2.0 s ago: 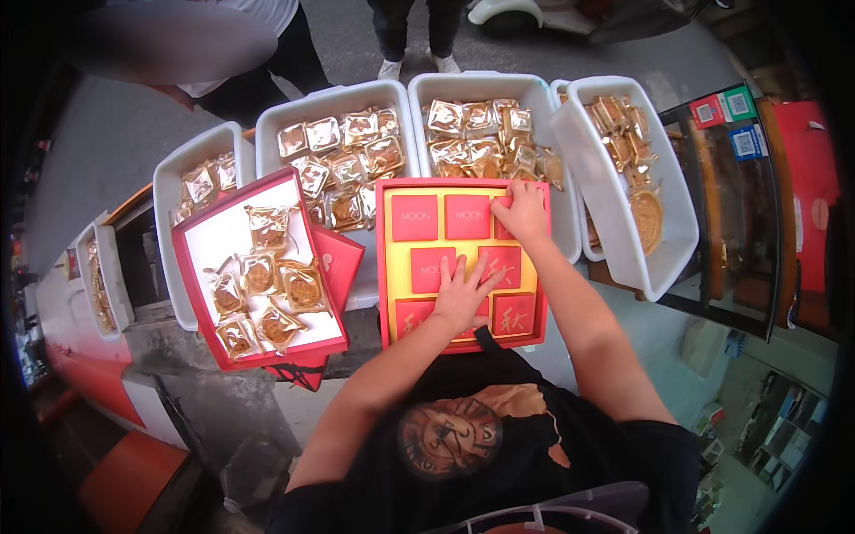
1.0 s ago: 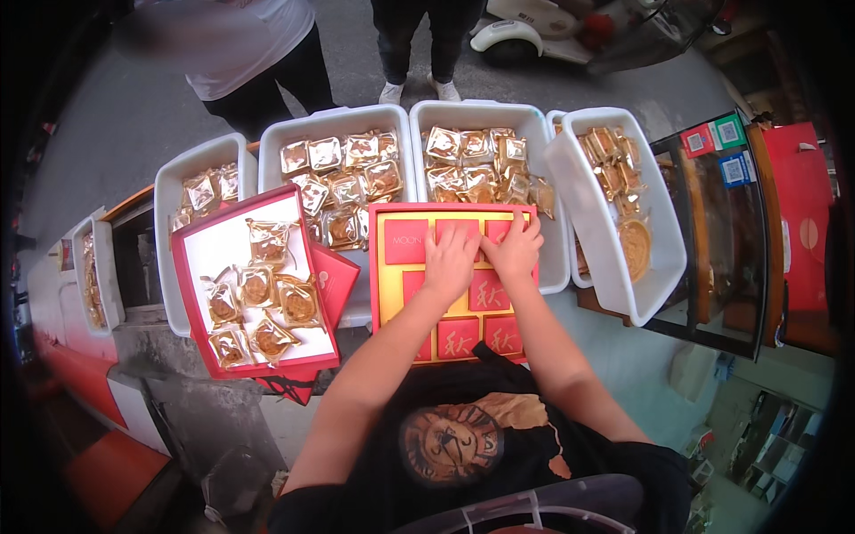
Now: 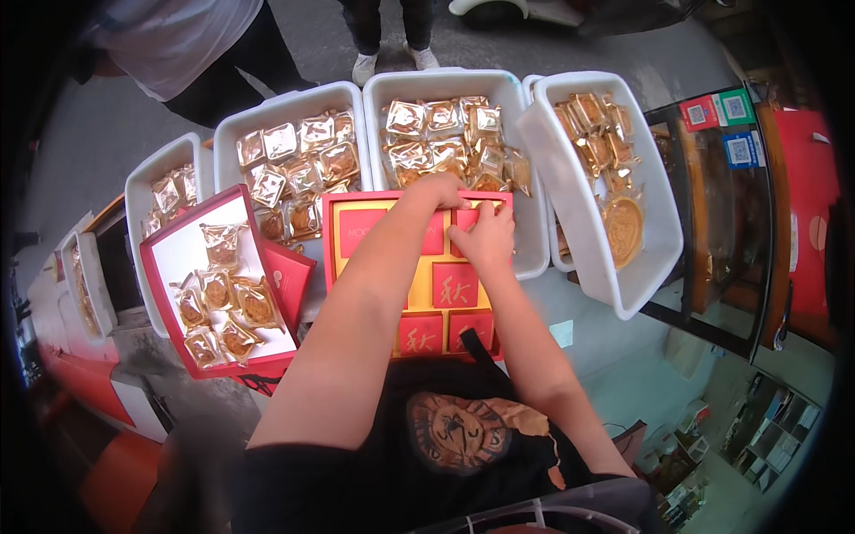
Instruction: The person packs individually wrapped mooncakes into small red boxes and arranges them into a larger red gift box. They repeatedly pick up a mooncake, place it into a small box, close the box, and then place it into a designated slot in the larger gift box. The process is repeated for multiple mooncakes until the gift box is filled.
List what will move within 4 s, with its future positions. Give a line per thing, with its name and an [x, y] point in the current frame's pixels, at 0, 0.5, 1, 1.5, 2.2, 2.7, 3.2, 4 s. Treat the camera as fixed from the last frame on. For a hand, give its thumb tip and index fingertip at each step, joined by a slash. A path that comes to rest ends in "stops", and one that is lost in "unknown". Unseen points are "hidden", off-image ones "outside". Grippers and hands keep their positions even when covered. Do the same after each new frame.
small red mooncake box: [476, 227] [471, 230] [471, 220] [473, 220] [474, 216] [405, 341] [402, 386] [325, 406]
left hand: [466, 210]/[466, 196] [468, 211]/[468, 196] [454, 190]/[462, 170] [469, 299]/[459, 255] [480, 291]/[463, 259] [381, 316]/[431, 286] [406, 424]/[380, 342] [347, 438]/[298, 357]
right hand: [452, 231]/[482, 210] [450, 244]/[472, 206] [451, 231]/[475, 200] [496, 232]/[454, 219] [503, 232]/[458, 198] [465, 319]/[405, 341] [428, 371]/[411, 342] [342, 418]/[312, 381]

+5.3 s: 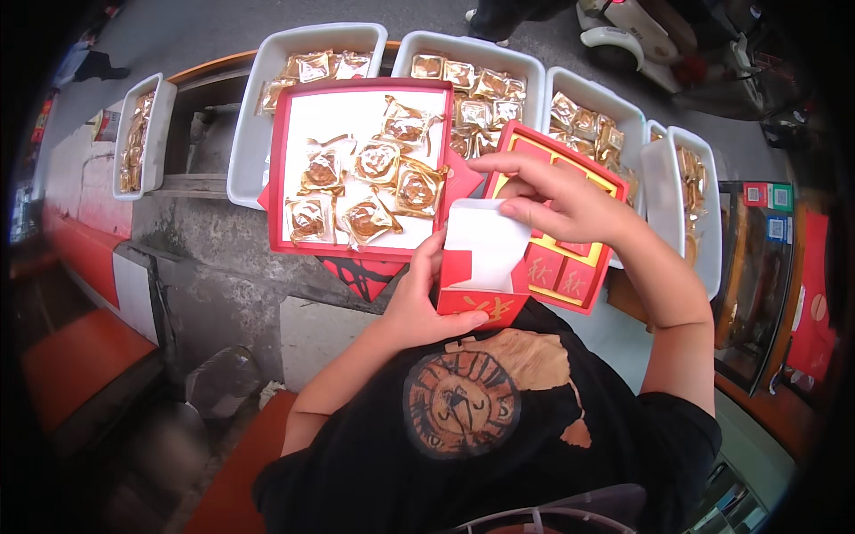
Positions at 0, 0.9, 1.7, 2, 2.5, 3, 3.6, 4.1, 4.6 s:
small red mooncake box: [482, 278] [455, 289] [387, 289] [394, 275] [460, 289] [526, 291] [537, 296] [533, 299] [535, 304]
wrapped mooncake: [418, 190] [418, 190] [416, 190] [427, 191] [482, 218] [505, 271] [526, 279] hidden hidden
left hand: [483, 317]/[450, 234] [455, 322]/[428, 258] [402, 322]/[367, 262] [408, 303]/[369, 253] [452, 308]/[426, 243] [496, 321]/[478, 229] [497, 323]/[508, 255] [497, 290]/[508, 273] [509, 281]/[516, 269]
right hand: [509, 215]/[475, 166] [516, 282]/[484, 284] [424, 193]/[431, 178] [423, 196]/[446, 184] [493, 227]/[508, 198] [513, 309]/[541, 298] [560, 258]/[548, 233] [537, 305]/[546, 279] [550, 285]/[552, 282]

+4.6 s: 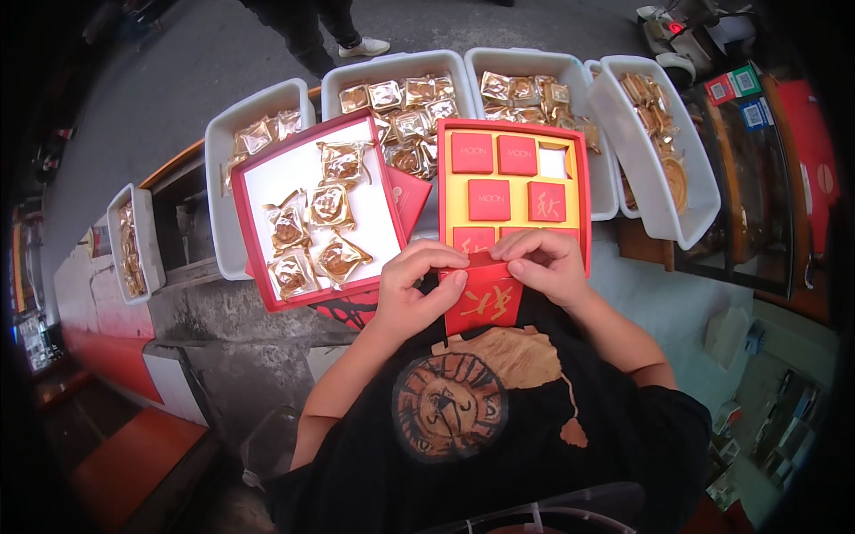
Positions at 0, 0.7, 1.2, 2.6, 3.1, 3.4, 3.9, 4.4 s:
small red mooncake box: [481, 294] [484, 294] [445, 219] [556, 157] [553, 158] [561, 166] stops
left hand: [461, 277]/[463, 263] [462, 292]/[467, 276] [423, 234]/[408, 235] [530, 263]/[530, 226] [530, 261]/[525, 221] [529, 259]/[516, 218] [530, 261]/[520, 222] [529, 267]/[523, 225]
right hand: [507, 268]/[507, 263] [509, 262]/[510, 260] [502, 232]/[501, 210] [562, 181]/[555, 144] [568, 175]/[560, 159] [549, 203]/[560, 182] [528, 215]/[557, 187] [533, 218]/[561, 196]

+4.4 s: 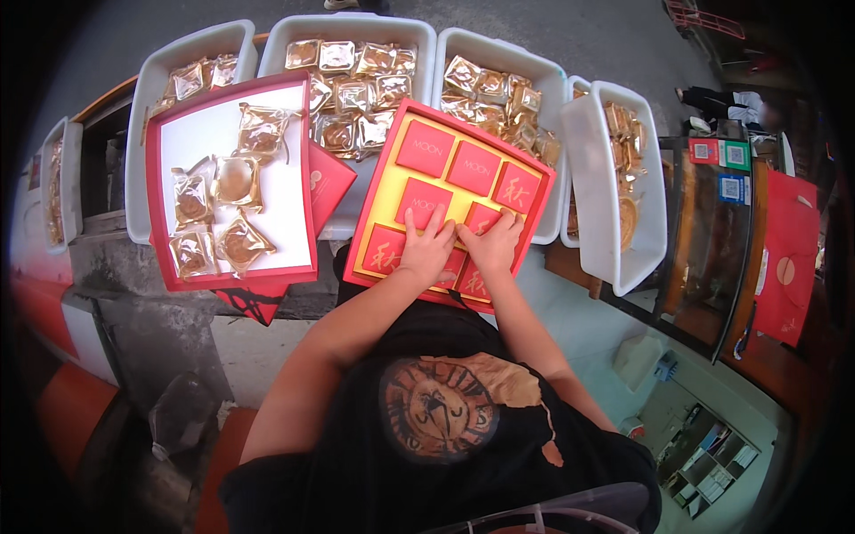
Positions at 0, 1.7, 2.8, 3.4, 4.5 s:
small red mooncake box: [484, 223] [354, 261] [234, 329] [221, 315] [318, 352]
wrapped mooncake: [242, 244] [242, 244] [242, 244] [244, 204] [314, 315]
left hand: [450, 277]/[453, 231] [359, 285]/[319, 225] [249, 338]/[212, 310] [231, 325]/[196, 290] [334, 351]/[300, 248]
right hand: [465, 227]/[503, 211] [410, 244]/[371, 194] [286, 250]/[259, 234] [257, 201]/[249, 171] [349, 313]/[298, 238]

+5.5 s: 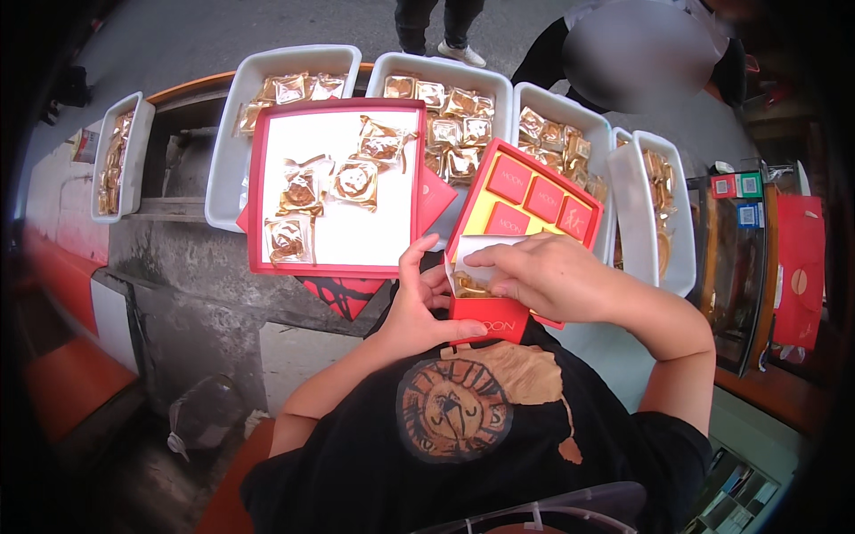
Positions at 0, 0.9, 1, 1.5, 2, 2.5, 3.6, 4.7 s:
small red mooncake box: [486, 306] [492, 299] [492, 300] [500, 300] [514, 305] [521, 307] [531, 260] [555, 245]
wrapped mooncake: [473, 283] [497, 282] [496, 285] hidden hidden hidden hidden hidden
left hand: [481, 330]/[440, 244] [472, 325]/[471, 283] [469, 322]/[471, 286] [467, 288]/[474, 279] [477, 301]/[494, 288] [471, 297]/[481, 279] [485, 226]/[513, 242] [496, 309]/[527, 284]
right hand: [503, 290]/[491, 277] [551, 214]/[547, 222] [570, 244]/[547, 242] [517, 294]/[518, 279] [522, 306]/[531, 294] [526, 286]/[529, 285] [511, 301]/[542, 235] [548, 269]/[558, 229]

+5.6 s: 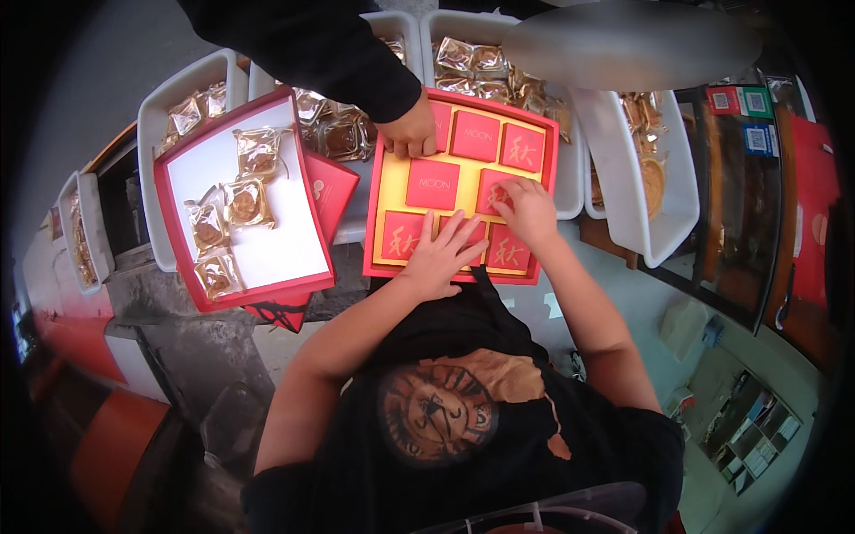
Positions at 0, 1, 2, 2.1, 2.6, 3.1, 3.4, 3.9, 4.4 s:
small red mooncake box: [432, 184] [434, 185] [425, 310] [418, 317] [420, 334] [400, 332] [350, 340] [286, 353] [245, 334]
left hand: [457, 290]/[487, 243] [430, 277]/[451, 227] [379, 311]/[392, 233] [428, 337]/[412, 230] [431, 343]/[387, 279] [409, 339]/[370, 287] [380, 353]/[345, 280] [319, 366]/[279, 316] [273, 339]/[231, 316]
right hand: [499, 210]/[504, 182] [422, 190]/[472, 159] [443, 327]/[422, 253] [436, 324]/[420, 266] [454, 316]/[425, 285] [417, 252]/[398, 214] [376, 293]/[349, 256] [344, 289]/[299, 325] [269, 222]/[253, 189]

